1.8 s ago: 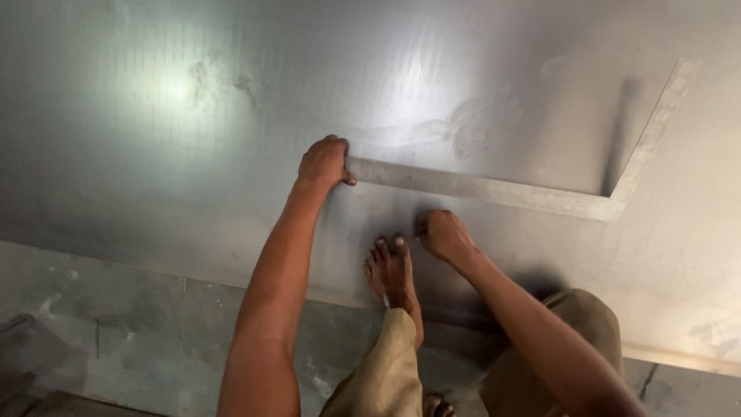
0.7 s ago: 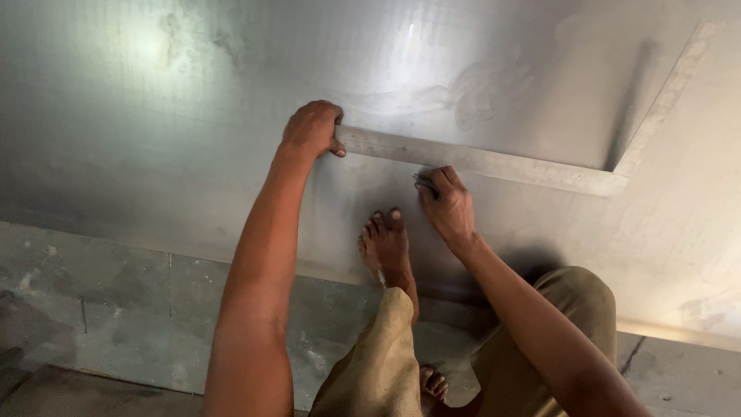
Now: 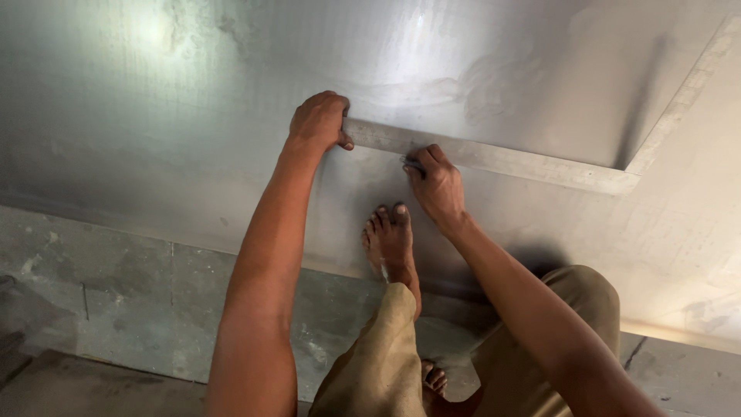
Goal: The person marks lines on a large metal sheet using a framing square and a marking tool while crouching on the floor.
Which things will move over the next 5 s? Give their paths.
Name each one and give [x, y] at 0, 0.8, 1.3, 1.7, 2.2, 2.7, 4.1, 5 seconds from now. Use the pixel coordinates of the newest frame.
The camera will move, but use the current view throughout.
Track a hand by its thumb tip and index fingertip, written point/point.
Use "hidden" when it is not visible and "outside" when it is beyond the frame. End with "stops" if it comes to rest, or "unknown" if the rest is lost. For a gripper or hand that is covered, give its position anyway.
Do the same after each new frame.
steel L-shaped framing square: [515, 163] [514, 161] [515, 162] [515, 162] [514, 163] [510, 160] [509, 162] [252, 113]
small metal marking tool: [412, 164] [409, 158] [411, 163] [408, 158] [430, 173] [398, 159] hidden hidden
left hand: [347, 150]/[339, 122] [349, 148]/[342, 118] [348, 150]/[342, 119] [349, 150]/[341, 118] [347, 149]/[342, 121] [348, 147]/[344, 117] [344, 147]/[339, 118] [48, 103]/[15, 60]
right hand: [409, 168]/[414, 160] [411, 163]/[414, 160] [407, 166]/[413, 160] [408, 164]/[412, 160] [428, 176]/[430, 168] [394, 162]/[398, 154] [399, 204]/[402, 196] [353, 139]/[360, 134]

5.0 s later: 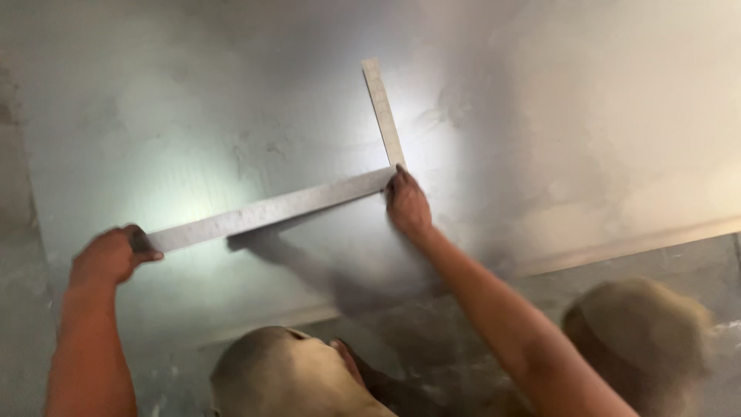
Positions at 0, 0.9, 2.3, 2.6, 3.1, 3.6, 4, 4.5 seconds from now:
steel L-shaped framing square: [307, 200] [324, 199] [332, 207] [331, 206] [331, 206] [329, 205] [330, 206] [328, 199]
small metal marking tool: hidden [381, 210] [394, 195] [393, 195] [394, 195] [385, 198] [383, 198] [384, 213]
left hand: [165, 256]/[139, 236] [230, 236]/[221, 217] [244, 240]/[223, 221] [244, 241]/[222, 222] [244, 242]/[222, 223] [242, 239]/[223, 221] [243, 241]/[222, 222] [244, 241]/[223, 229]
right hand: [388, 182]/[391, 179] [384, 207]/[391, 205] [395, 201]/[394, 192] [396, 199]/[394, 192] [399, 197]/[399, 195] [387, 202]/[386, 195] [388, 201]/[387, 198] [390, 214]/[396, 211]

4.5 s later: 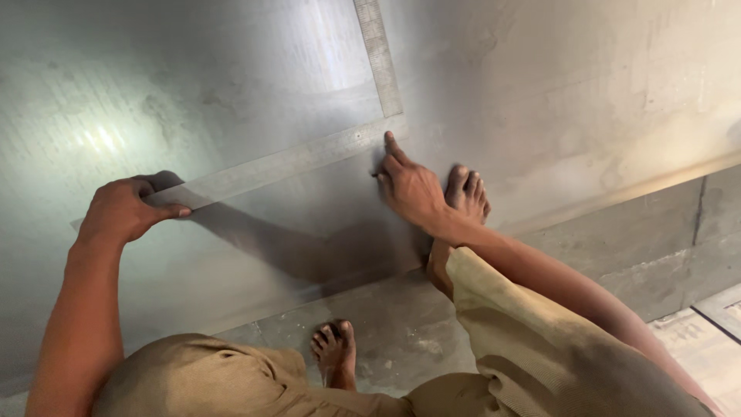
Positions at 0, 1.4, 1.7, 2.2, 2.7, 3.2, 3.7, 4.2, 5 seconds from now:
small metal marking tool: [376, 175] [213, 220] [222, 213] [209, 207] [213, 206] [206, 209] [210, 204] [215, 206] [215, 207]
left hand: [192, 220]/[156, 202] [133, 226]/[105, 198] [133, 227]/[108, 201] stops
right hand: [384, 177]/[390, 172] [219, 223]/[217, 219] [224, 216]/[218, 209] [211, 211]/[206, 204] [216, 212]/[211, 205] [208, 214]/[202, 207] [214, 205]/[213, 202] [217, 213]/[214, 205] [221, 219]/[218, 211]

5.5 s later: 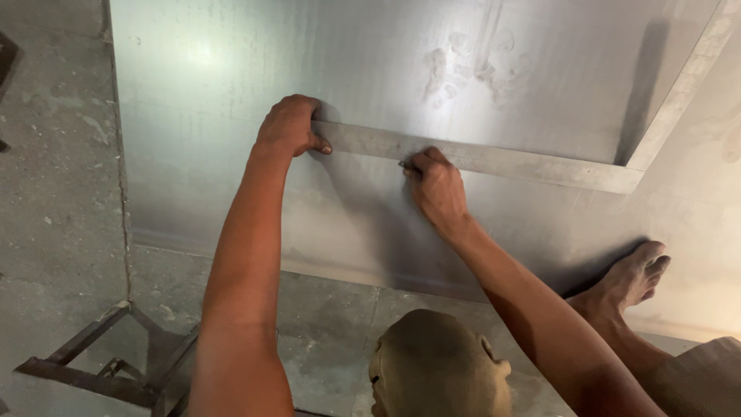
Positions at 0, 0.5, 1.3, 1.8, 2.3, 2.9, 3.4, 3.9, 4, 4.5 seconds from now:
small metal marking tool: [408, 166] [417, 169] [408, 166] [420, 194] [402, 167] [398, 164] [401, 166] [404, 169] [401, 166] [415, 186]
right hand: [408, 169]/[409, 165] [414, 175]/[417, 167] [410, 171]/[412, 166] [423, 203]/[423, 197] [403, 175]/[405, 165] [400, 168]/[403, 167] [399, 182]/[399, 181] [401, 171]/[405, 166] [402, 171]/[406, 167] [419, 197]/[419, 190]

